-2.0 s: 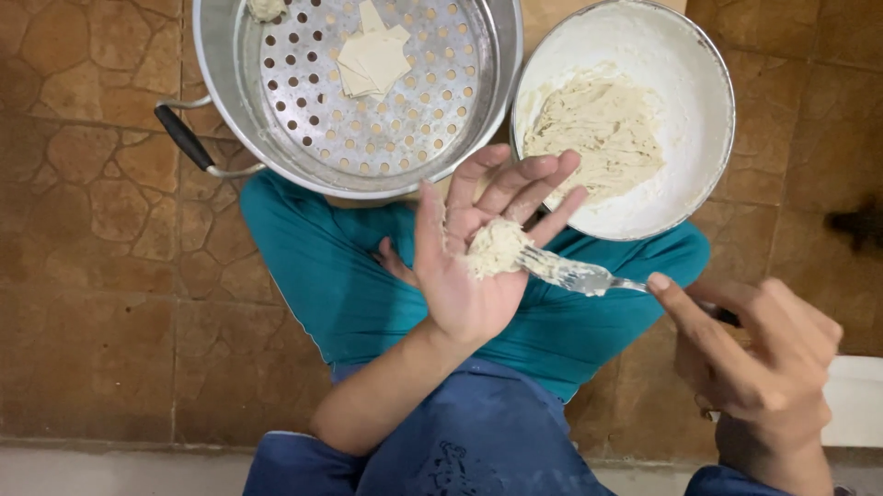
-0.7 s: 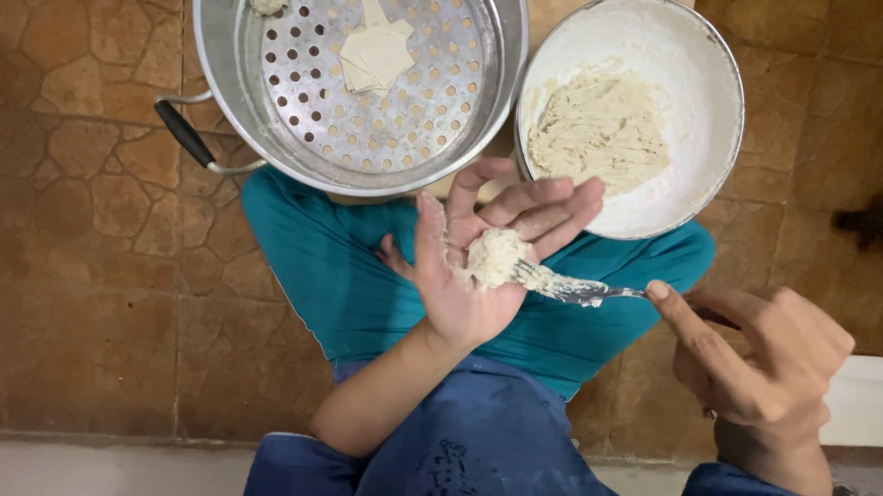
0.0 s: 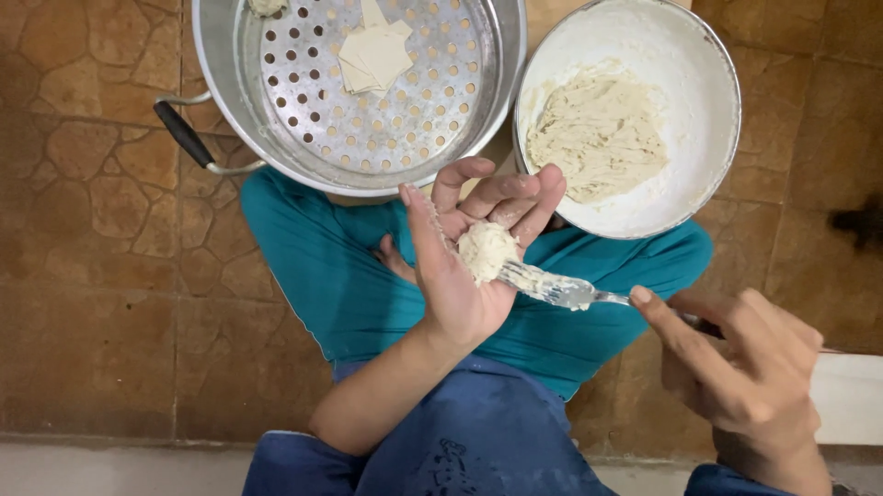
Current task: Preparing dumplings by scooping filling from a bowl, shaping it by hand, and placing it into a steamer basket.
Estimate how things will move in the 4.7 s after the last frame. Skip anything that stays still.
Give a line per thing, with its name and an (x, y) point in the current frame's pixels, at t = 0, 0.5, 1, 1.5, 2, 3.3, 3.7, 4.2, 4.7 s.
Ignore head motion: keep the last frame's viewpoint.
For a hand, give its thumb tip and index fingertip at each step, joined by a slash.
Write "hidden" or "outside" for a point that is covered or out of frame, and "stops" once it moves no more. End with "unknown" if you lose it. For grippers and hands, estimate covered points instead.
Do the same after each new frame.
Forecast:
metal fork: (600, 296) (617, 302) (613, 300) (616, 299) (623, 296) (617, 300) (630, 307) (618, 318) (609, 299)
round filled dumpling: (487, 251) (486, 250) (490, 264) (489, 258) (497, 259) (491, 260) (496, 257) (489, 269) (488, 246)
left hand: (404, 193)/(481, 166) (401, 193)/(480, 167) (452, 188)/(496, 150) (452, 186)/(478, 150) (434, 198)/(509, 149) (420, 198)/(473, 147) (444, 183)/(513, 136) (413, 209)/(480, 151) (403, 158)/(525, 117)
right hand: (676, 303)/(642, 294) (699, 307)/(665, 303) (690, 301)/(656, 298) (696, 304)/(659, 298) (702, 304)/(670, 295) (687, 300)/(654, 301) (711, 310)/(676, 301) (669, 329)/(659, 312) (681, 288)/(654, 286)

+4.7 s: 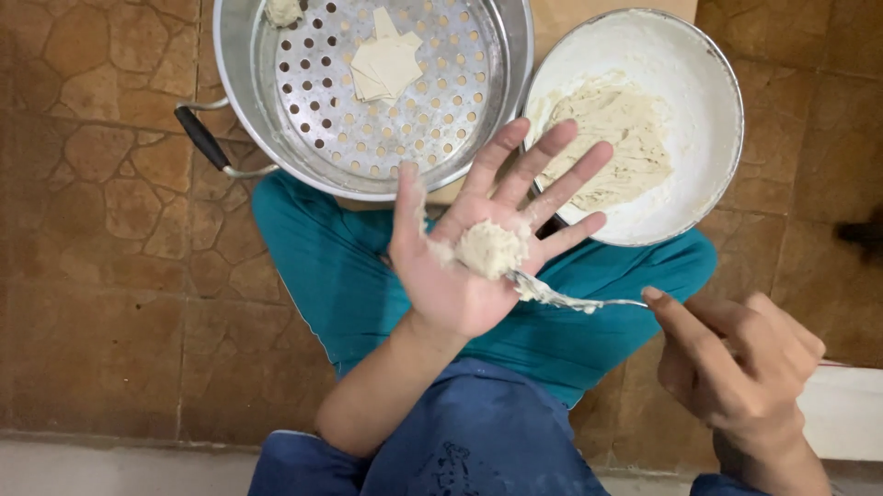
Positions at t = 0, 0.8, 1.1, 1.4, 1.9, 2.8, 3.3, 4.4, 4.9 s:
metal fork: (608, 302) (604, 294) (601, 283) (600, 301) (587, 273) (592, 279) (591, 280) (645, 195) (637, 202)
round filled dumpling: (490, 249) (485, 254) (478, 256) (479, 252) (482, 244) (482, 236) (486, 236) (478, 227) (485, 229)
left hand: (408, 163)/(526, 123) (404, 223)/(502, 110) (392, 170)/(490, 125) (380, 178)/(473, 137) (383, 189)/(504, 115) (411, 170)/(493, 146) (432, 169)/(501, 146) (407, 152)/(512, 122) (408, 151)/(517, 128)
right hand: (680, 291)/(653, 289) (657, 307)/(642, 288) (658, 299)/(640, 280) (652, 337)/(632, 305) (635, 301)/(621, 274) (663, 298)/(622, 272) (660, 300)/(622, 272) (672, 223)/(667, 202) (633, 220)/(654, 173)

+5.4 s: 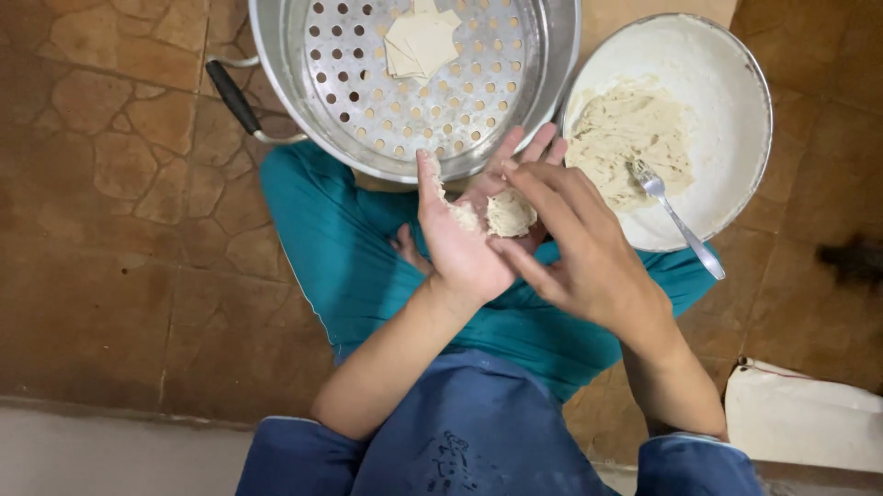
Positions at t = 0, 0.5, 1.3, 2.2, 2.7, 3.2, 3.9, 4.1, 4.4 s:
round filled dumpling: (510, 212) (508, 178) (332, 14) (321, 14) (321, 6) stops
left hand: (420, 153)/(520, 121) (413, 133)/(472, 107) (351, 150)/(385, 133) stops
right hand: (497, 247)/(509, 175) (497, 208)/(502, 120) (310, 28)/outside (320, 26)/outside (308, 36)/outside (328, 17)/outside (431, 90)/(418, 34) stops

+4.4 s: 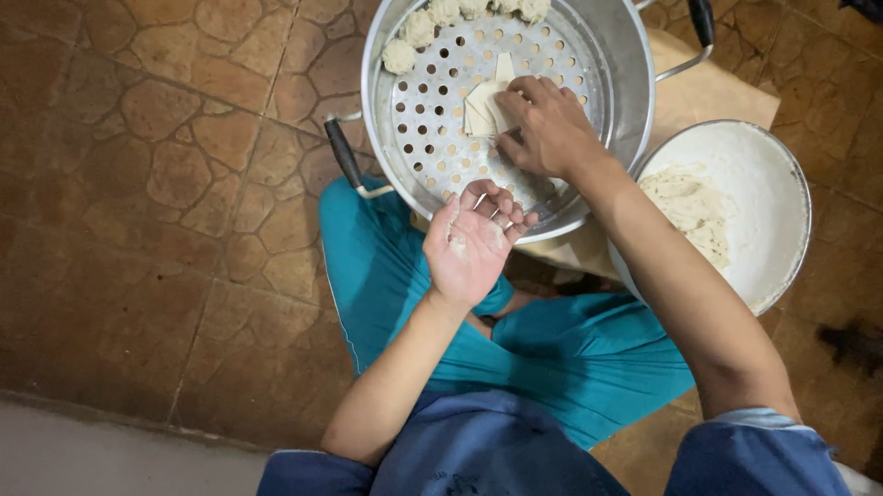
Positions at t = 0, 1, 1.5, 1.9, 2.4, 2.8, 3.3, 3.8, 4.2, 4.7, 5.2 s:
metal fork: (720, 283) (720, 283) (720, 283) (720, 283) (720, 283) (720, 283) (720, 283) (718, 259) (731, 252) (695, 216) (686, 226)
square dumpling wrapper: (493, 106) (509, 103) (518, 108) (587, 154) (683, 232) (693, 254) (686, 257) (671, 245) (660, 256) (651, 259) (651, 260)
left hand: (456, 198)/(488, 191) (456, 198)/(493, 189) (459, 204)/(494, 188) (485, 149)/(542, 131) (604, 168)/(677, 161) (665, 222)/(692, 178) (658, 250)/(692, 184) (651, 226)/(682, 178) (640, 237)/(664, 181) (631, 235)/(652, 183) (631, 236)/(653, 184)
right hand: (505, 139)/(502, 95) (533, 104)/(526, 101) (547, 107)/(535, 99) (598, 157)/(593, 143) (666, 250)/(653, 242) (688, 274)/(669, 262) (737, 291)/(749, 263) (734, 278)/(730, 271) (764, 267)/(760, 276) (719, 242)/(714, 233) (701, 242)/(700, 234)

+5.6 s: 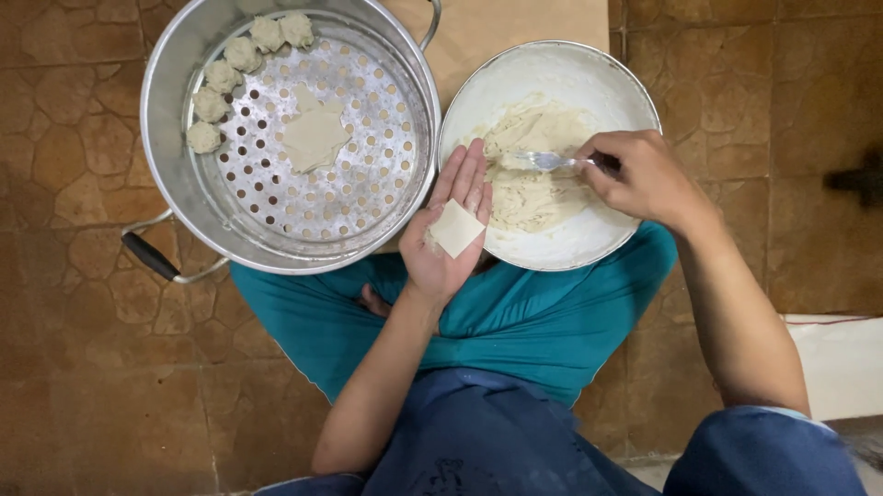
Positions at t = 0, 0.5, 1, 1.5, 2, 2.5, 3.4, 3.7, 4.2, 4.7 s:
metal fork: (566, 163) (568, 199) (584, 153) (545, 161) (566, 161) (594, 159) (564, 160) (578, 171) (554, 222) (554, 242)
square dumpling wrapper: (455, 229) (459, 221) (450, 220) (453, 224) (452, 224) (452, 224) (451, 226) (453, 227) (476, 231) (498, 247)
left hand: (442, 204)/(459, 143) (410, 175)/(475, 140) (397, 170)/(459, 134) (394, 174)/(464, 137) (393, 175)/(461, 137) (396, 180)/(468, 143) (392, 177)/(462, 141) (398, 182)/(469, 145) (434, 170)/(513, 160) (454, 201)/(526, 213)
right hand: (587, 170)/(582, 163) (591, 211)/(581, 199) (614, 168)/(623, 164) (565, 171)/(577, 166) (586, 167)/(581, 160) (619, 158)/(627, 158) (585, 166)/(605, 164) (605, 172)/(595, 163) (592, 231)/(569, 223) (596, 250)/(570, 237)

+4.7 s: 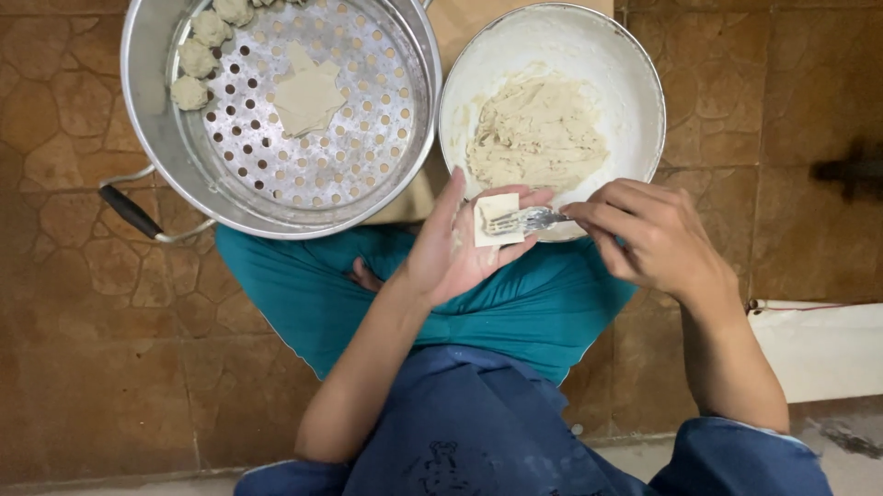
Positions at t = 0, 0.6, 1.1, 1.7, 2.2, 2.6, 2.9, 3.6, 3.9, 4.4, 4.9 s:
metal fork: (556, 216) (565, 222) (571, 233) (579, 238) (587, 232) (604, 214) (606, 203) (598, 229) (597, 227) (596, 235) (608, 220)
square dumpling wrapper: (498, 220) (510, 234) (515, 251) (513, 262) (515, 254) (514, 232) (519, 225) (518, 234) (523, 246) (512, 231) (519, 232)
left hand: (455, 170)/(528, 186) (484, 224)/(509, 212) (488, 239)/(523, 234) (494, 243)/(527, 247) (496, 249)/(524, 241) (491, 229)/(523, 214) (496, 242)/(520, 220) (502, 250)/(524, 228) (502, 231)/(521, 219) (494, 217)/(509, 210) (493, 231)/(518, 219)
right hand: (599, 225)/(573, 210) (615, 226)/(580, 215) (618, 231)/(585, 225) (631, 236)/(590, 231) (633, 228)/(604, 220) (652, 217)/(623, 200) (638, 203)/(624, 190) (645, 211)/(616, 209) (639, 214)/(617, 204) (650, 228)/(612, 216) (660, 215)/(626, 204)

